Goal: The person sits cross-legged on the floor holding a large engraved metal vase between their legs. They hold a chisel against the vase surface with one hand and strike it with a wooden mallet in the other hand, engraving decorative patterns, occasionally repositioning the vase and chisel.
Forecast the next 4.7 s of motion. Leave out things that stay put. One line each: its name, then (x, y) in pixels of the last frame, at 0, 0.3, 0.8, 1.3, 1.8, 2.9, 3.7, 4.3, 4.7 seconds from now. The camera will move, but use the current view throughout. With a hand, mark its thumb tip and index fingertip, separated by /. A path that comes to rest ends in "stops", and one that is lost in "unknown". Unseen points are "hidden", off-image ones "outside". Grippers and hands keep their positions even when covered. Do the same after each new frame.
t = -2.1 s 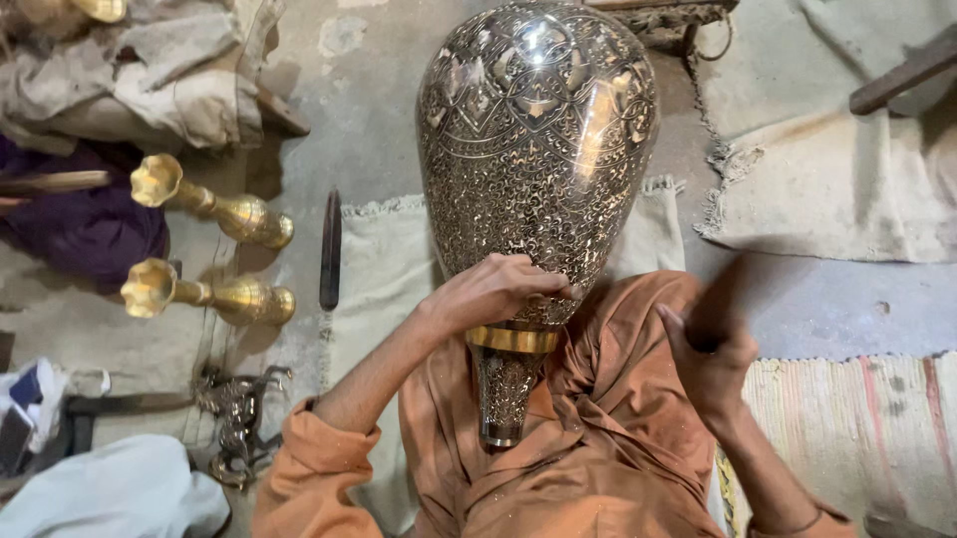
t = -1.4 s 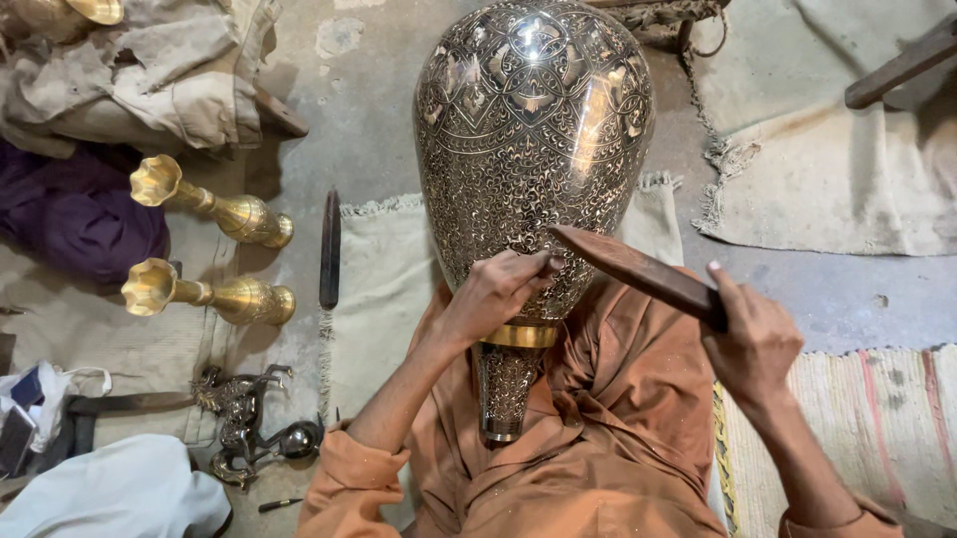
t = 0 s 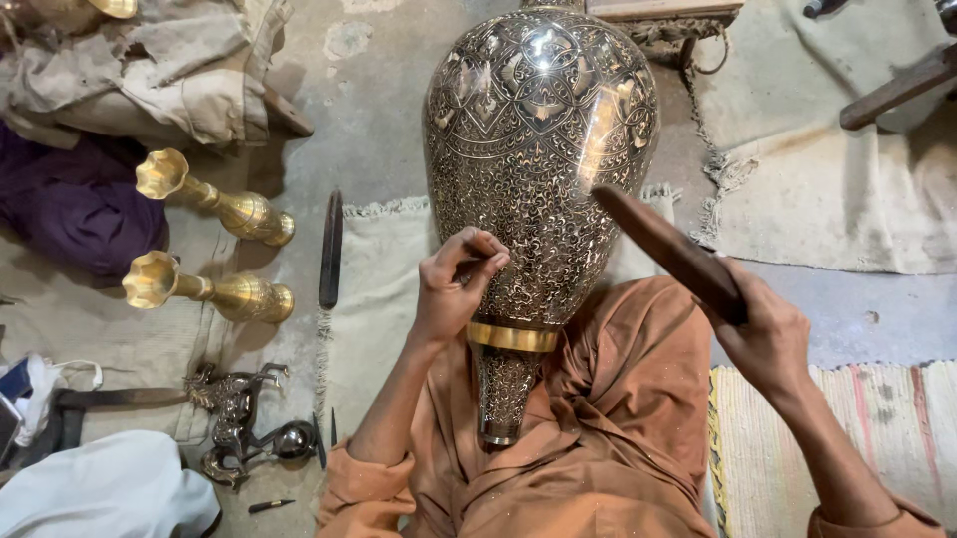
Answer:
tapered wooden mallet stick: (673, 256) (702, 234) (722, 305) (774, 275) (735, 282) (716, 356) (703, 303) stops
small chisel with reddish handle: (481, 260) (476, 260) (421, 329) (411, 327) (428, 306) (411, 230) hidden hidden hidden
left hand: (502, 257)/(495, 254) (498, 264)/(490, 256) (440, 316)/(430, 312) (431, 316)/(420, 316) (448, 298)/(438, 287) (418, 199)/(425, 196) (465, 164)/(496, 159) (413, 173)/(459, 172) (408, 175)/(436, 171)
right hand: (705, 301)/(723, 256) (697, 301)/(728, 254) (677, 334)/(694, 337) (732, 335)/(743, 324) (699, 324)/(704, 305) (686, 360)/(713, 346) (673, 127)/(616, 127) (647, 139)/(598, 141) (653, 145)/(607, 146)

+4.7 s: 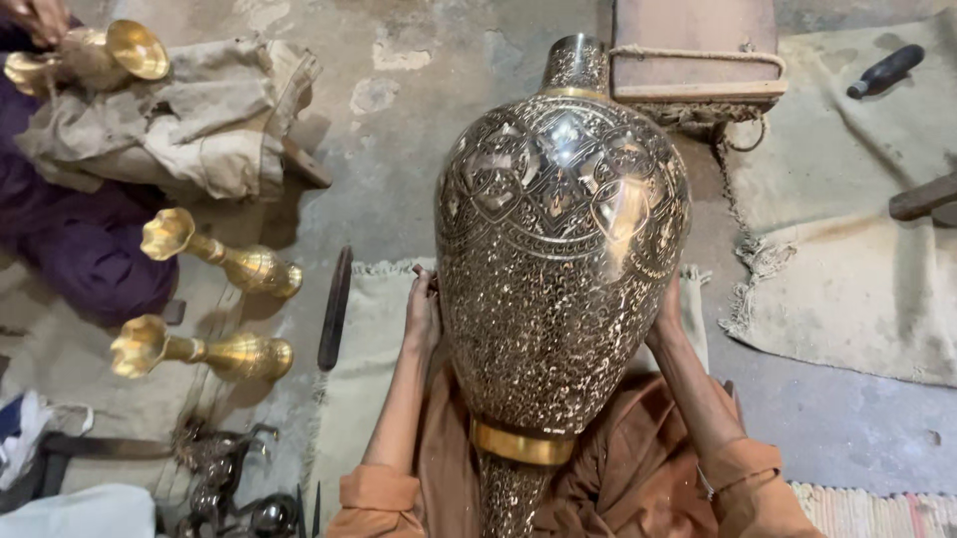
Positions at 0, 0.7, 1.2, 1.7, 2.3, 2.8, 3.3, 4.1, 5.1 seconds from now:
tapered wooden mallet stick: (733, 399) (733, 399) (747, 472) (896, 434) (645, 398) (607, 404) (602, 391) (589, 402) (586, 408)
small chisel with reddish handle: hidden (412, 409) (492, 376) (522, 369) hidden hidden hidden hidden hidden
left hand: (421, 236)/(450, 232) (422, 401)/(415, 396) (512, 387)/(509, 376) (542, 377)/(528, 354) (542, 376)/(534, 365) (540, 385)/(534, 368) (540, 380)/(534, 365) (538, 386)/(532, 371) (538, 383)/(539, 381)
right hand: (680, 224)/(630, 218) (765, 409)/(781, 389) (721, 467)/(733, 455) (799, 473)/(815, 442) (795, 414)/(713, 385) (733, 404)/(648, 376) (724, 396)/(642, 364) (711, 396)/(647, 365) (698, 403)/(636, 367)

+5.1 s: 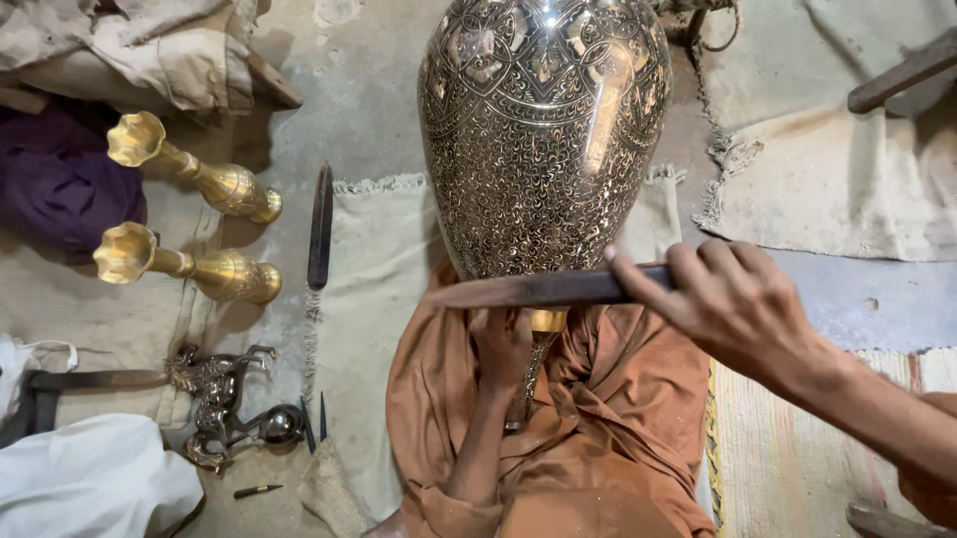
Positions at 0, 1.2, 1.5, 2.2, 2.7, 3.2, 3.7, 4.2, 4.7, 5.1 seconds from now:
tapered wooden mallet stick: (577, 287) (567, 295) (566, 291) (574, 282) (580, 283) (708, 213) (663, 262) (645, 257) (550, 261) (580, 268)
left hand: (526, 290)/(527, 287) (525, 296)/(526, 282) (525, 301)/(522, 289) (535, 301)/(528, 290) (535, 300)/(527, 291) (537, 291)/(519, 268) (521, 274)/(506, 268) (516, 285)/(486, 265) (522, 284)/(512, 277) (520, 288)/(513, 276)
right hand: (676, 281)/(621, 250) (670, 272)/(617, 242) (667, 270)/(620, 243) (667, 282)/(619, 239) (693, 277)/(642, 237) (726, 313)/(750, 283) (725, 299)/(729, 253) (727, 232)/(663, 202) (621, 240)/(564, 201) (633, 235)/(561, 216)

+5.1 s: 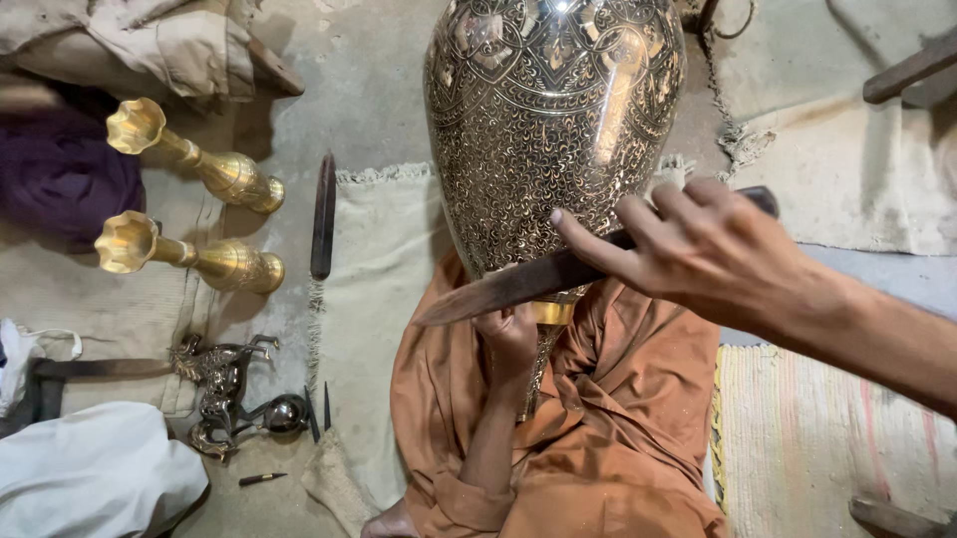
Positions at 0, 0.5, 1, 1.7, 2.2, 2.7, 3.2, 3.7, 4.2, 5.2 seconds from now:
tapered wooden mallet stick: (586, 260) (500, 240) (530, 251) (502, 256) (547, 259) (535, 253) (553, 258) (582, 251) (615, 258) (597, 202)
left hand: (524, 280)/(517, 267) (527, 275)/(515, 273) (524, 278)/(512, 266) (527, 283)/(515, 273) (525, 282)/(513, 270) (525, 284)/(516, 271) (522, 282)/(516, 270) (525, 283)/(518, 270) (527, 280)/(521, 272) (543, 253)/(532, 246)
right hand: (641, 226)/(567, 206) (621, 233)/(573, 184) (621, 226)/(562, 184) (613, 246)/(565, 192) (619, 228)/(566, 198) (614, 231)/(564, 183) (622, 227)/(573, 193) (641, 221)/(579, 197) (679, 234)/(633, 206) (697, 182)/(661, 140)

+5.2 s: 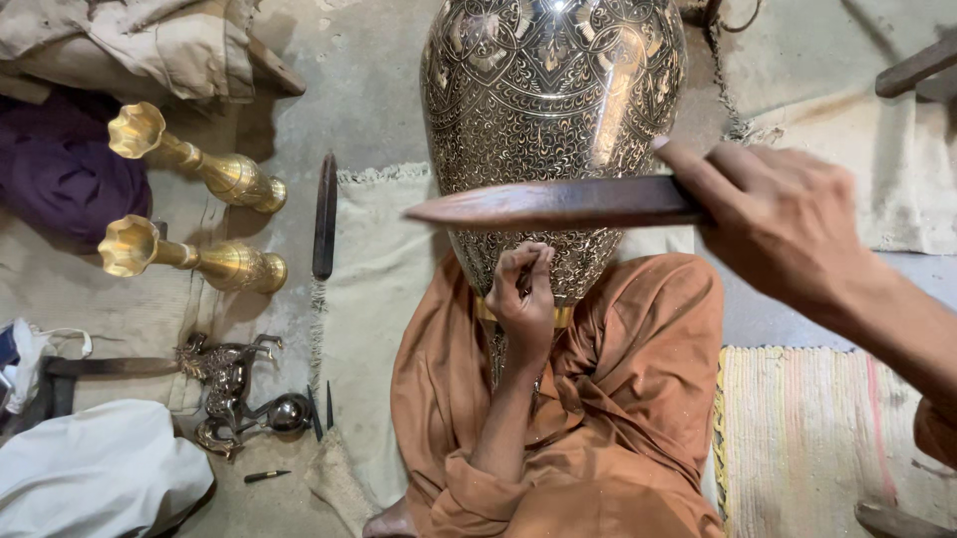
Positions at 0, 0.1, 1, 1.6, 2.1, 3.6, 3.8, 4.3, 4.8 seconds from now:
tapered wooden mallet stick: (598, 203) (576, 230) (560, 199) (567, 196) (613, 221) (756, 95) (619, 210) (629, 223) (656, 202)
right hand: (700, 183)/(663, 140) (675, 195)/(639, 156) (689, 195)/(652, 149) (681, 195)/(665, 134) (701, 190)/(649, 156) (685, 193)/(708, 164) (712, 197)/(687, 153) (731, 213)/(691, 177) (740, 196)/(714, 161)

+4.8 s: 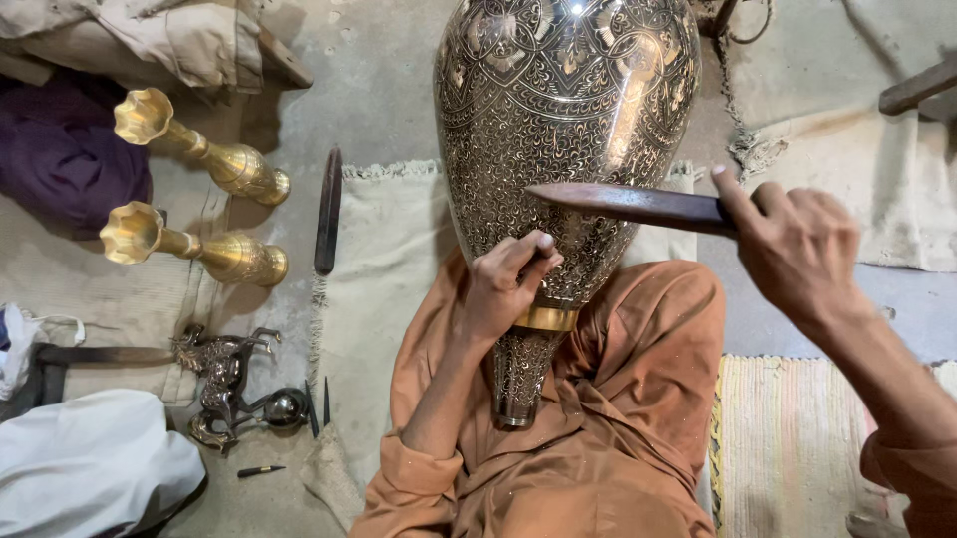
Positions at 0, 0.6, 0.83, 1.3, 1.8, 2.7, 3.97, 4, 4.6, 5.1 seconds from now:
tapered wooden mallet stick: (661, 209) (635, 219) (652, 225) (669, 204) (663, 162) (613, 206) (667, 192) (662, 190) (613, 98) (599, 219)
left hand: (555, 259)/(548, 235) (556, 257)/(551, 245) (556, 262)/(549, 248) (559, 263)/(547, 254) (556, 263)/(543, 254) (555, 266)/(545, 245) (551, 259)/(544, 248) (553, 259)/(547, 248) (544, 258)/(534, 242) (548, 253)/(542, 250)
right hand: (745, 206)/(720, 170) (735, 204)/(694, 160) (762, 220)/(723, 180) (764, 194)/(742, 155) (723, 195)/(729, 127) (690, 227)/(673, 167) (743, 213)/(732, 166) (742, 209)/(729, 162) (689, 191)/(677, 136) (692, 190)/(649, 158)

